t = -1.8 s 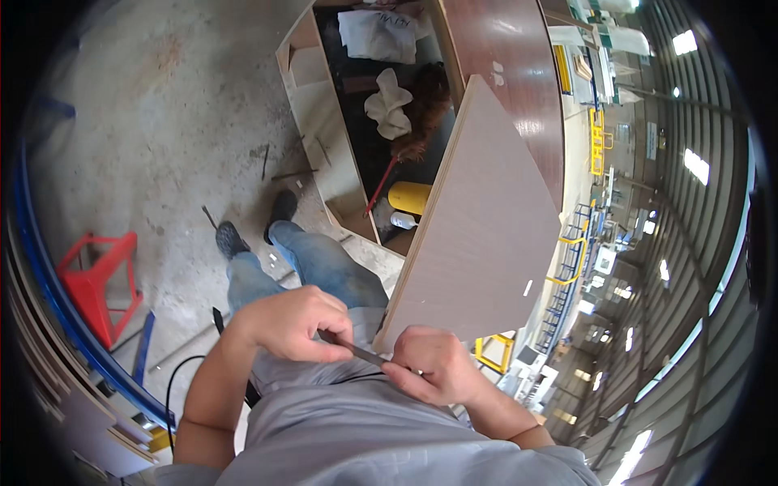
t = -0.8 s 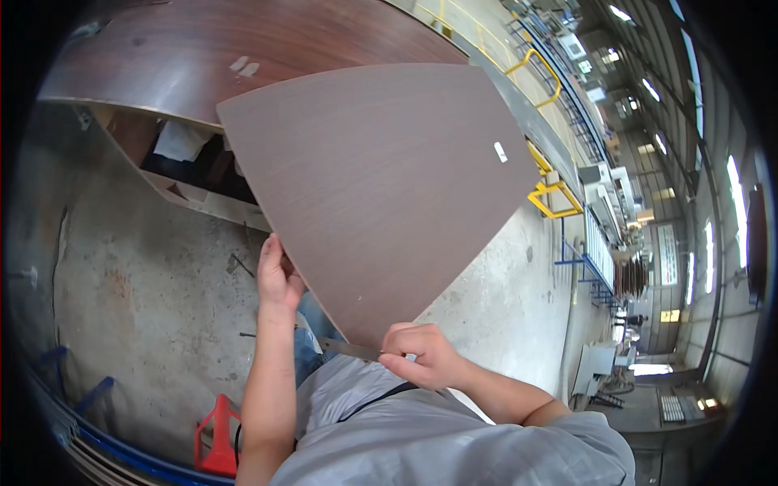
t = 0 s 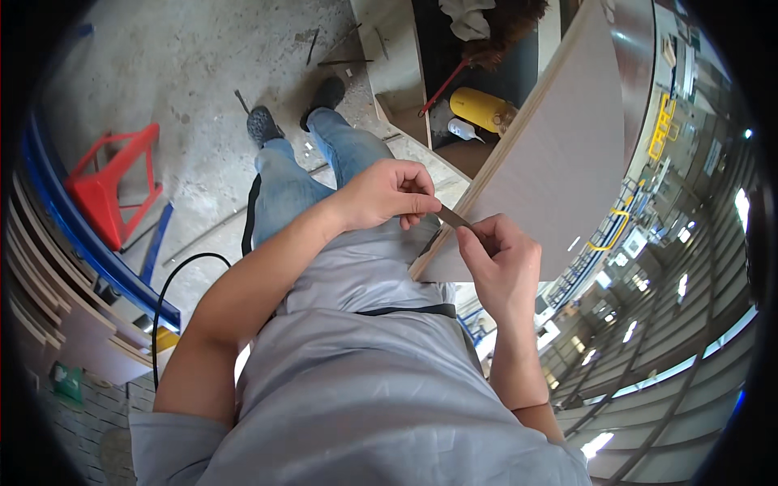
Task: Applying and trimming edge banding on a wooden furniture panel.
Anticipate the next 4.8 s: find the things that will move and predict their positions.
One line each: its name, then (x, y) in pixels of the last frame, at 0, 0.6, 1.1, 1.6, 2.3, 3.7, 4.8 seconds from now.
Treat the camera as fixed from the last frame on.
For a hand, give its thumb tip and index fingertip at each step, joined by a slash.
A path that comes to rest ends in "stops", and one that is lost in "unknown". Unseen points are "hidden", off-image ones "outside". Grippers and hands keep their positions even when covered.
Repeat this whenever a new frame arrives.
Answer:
flat metal knife blade: (452, 217) (458, 216) (465, 202) (460, 213) (460, 215) (442, 242) (540, 187)
left hand: (435, 206)/(430, 204) (450, 208)/(444, 214) (457, 191)/(452, 197) (452, 205)/(451, 209) (450, 208)/(450, 210) (438, 231)/(437, 233) (434, 206)/(442, 189)
right hand: (467, 231)/(476, 240) (473, 220)/(485, 232) (479, 206)/(493, 217) (470, 216)/(485, 225) (470, 217)/(486, 229) (445, 248)/(462, 258) (553, 222)/(547, 235)

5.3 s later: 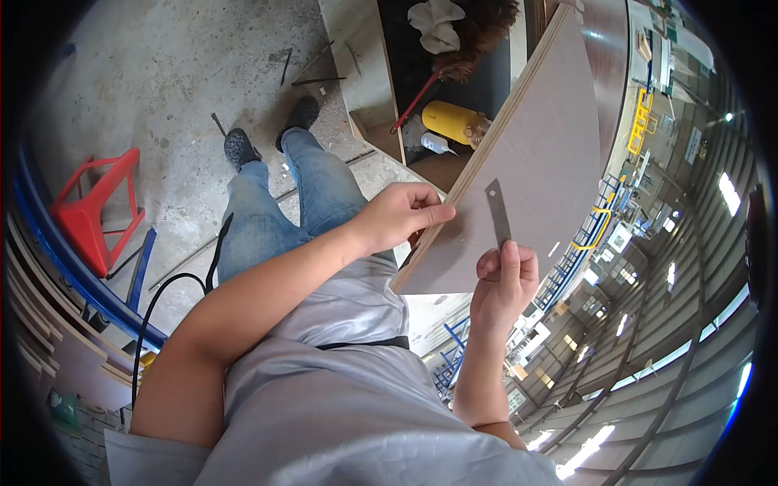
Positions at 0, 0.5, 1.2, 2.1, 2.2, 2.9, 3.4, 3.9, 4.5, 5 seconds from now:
flat metal knife blade: (498, 214) (465, 200) (457, 189) (459, 186) (466, 184) (462, 188) (461, 194) (460, 199) (471, 187) (465, 195)
left hand: (446, 210)/(439, 223) (437, 170)/(443, 180) (454, 177)/(451, 182) (457, 174)/(451, 179) (458, 173)/(454, 177) (455, 178)/(450, 183) (453, 187)/(448, 191) (451, 192)/(449, 198) (462, 175)/(458, 181) (457, 186)/(454, 191)
right hand: (514, 243)/(506, 253) (490, 211)/(488, 221) (472, 190)/(488, 205) (473, 186)/(492, 199) (480, 185)/(495, 197) (474, 187)/(489, 197) (473, 196)/(488, 203) (471, 202)/(486, 210) (482, 188)/(496, 200) (478, 195)/(492, 206)

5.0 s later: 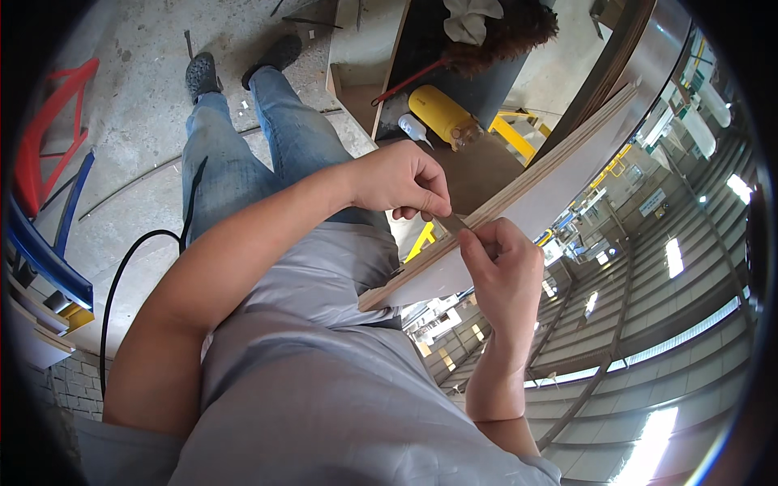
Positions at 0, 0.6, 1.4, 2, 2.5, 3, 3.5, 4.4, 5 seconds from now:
flat metal knife blade: (452, 225) (448, 227) (446, 230) (443, 232) (450, 233) (444, 238) (435, 257) (531, 164) (536, 170)
left hand: (446, 212)/(439, 214) (442, 216)/(435, 218) (437, 220)/(431, 219) (436, 222)/(431, 222) (441, 219)/(435, 218) (431, 226)/(425, 224) (423, 241)/(419, 241) (434, 241)/(426, 235) (406, 247)/(413, 234)
right hand: (468, 233)/(477, 247) (462, 239)/(472, 247) (458, 242)/(469, 251) (453, 242)/(465, 256) (463, 243)/(467, 269) (456, 250)/(464, 270) (450, 268)/(451, 288) (546, 204)/(530, 217) (541, 211)/(525, 223)

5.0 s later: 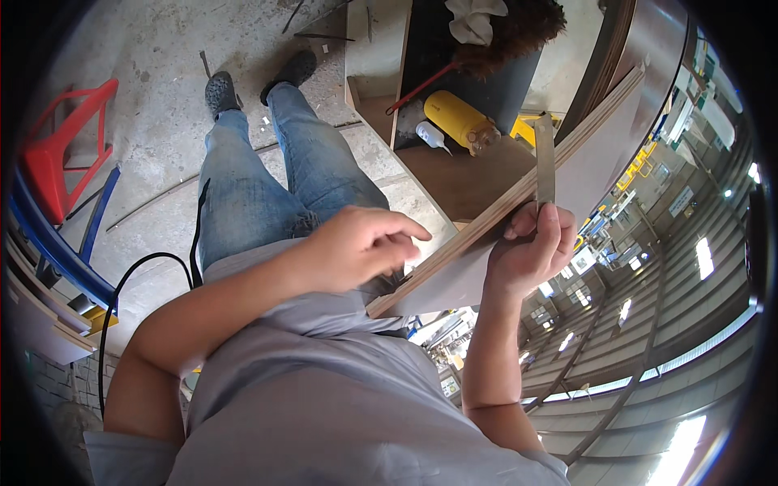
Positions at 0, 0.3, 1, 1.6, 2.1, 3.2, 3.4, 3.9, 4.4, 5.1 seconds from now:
flat metal knife blade: (545, 163) (545, 165) (512, 170) (524, 172) (426, 237) (421, 263) stops
left hand: (411, 252)/(418, 239) (409, 240)/(410, 244) (434, 252)/(436, 245) (410, 271)/(428, 251) (413, 203)/(410, 206) (416, 249)/(410, 250) (419, 243)/(413, 243) (414, 251)/(408, 249) stops
right hand: (554, 208)/(537, 222) (551, 211)/(535, 222) (540, 214)/(527, 225) (535, 218)/(522, 226) (446, 259)/(443, 275) (432, 272)/(445, 288) stops

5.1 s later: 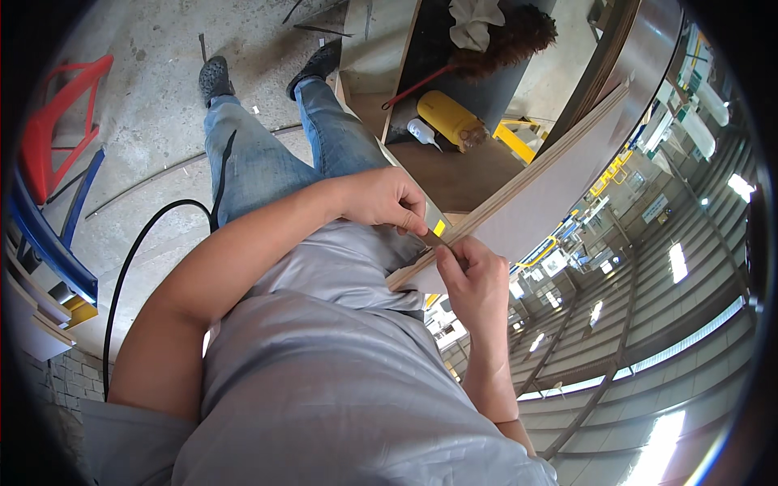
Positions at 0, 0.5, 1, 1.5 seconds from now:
flat metal knife blade: (433, 241) (429, 243) (427, 245) (420, 252)
left hand: (423, 233)/(415, 232) (419, 237)/(411, 236) (416, 240)/(409, 238) (409, 242)/(404, 240)
right hand: (443, 248)/(455, 263) (439, 253)/(451, 267) (437, 256)/(446, 269) (430, 260)/(440, 275)

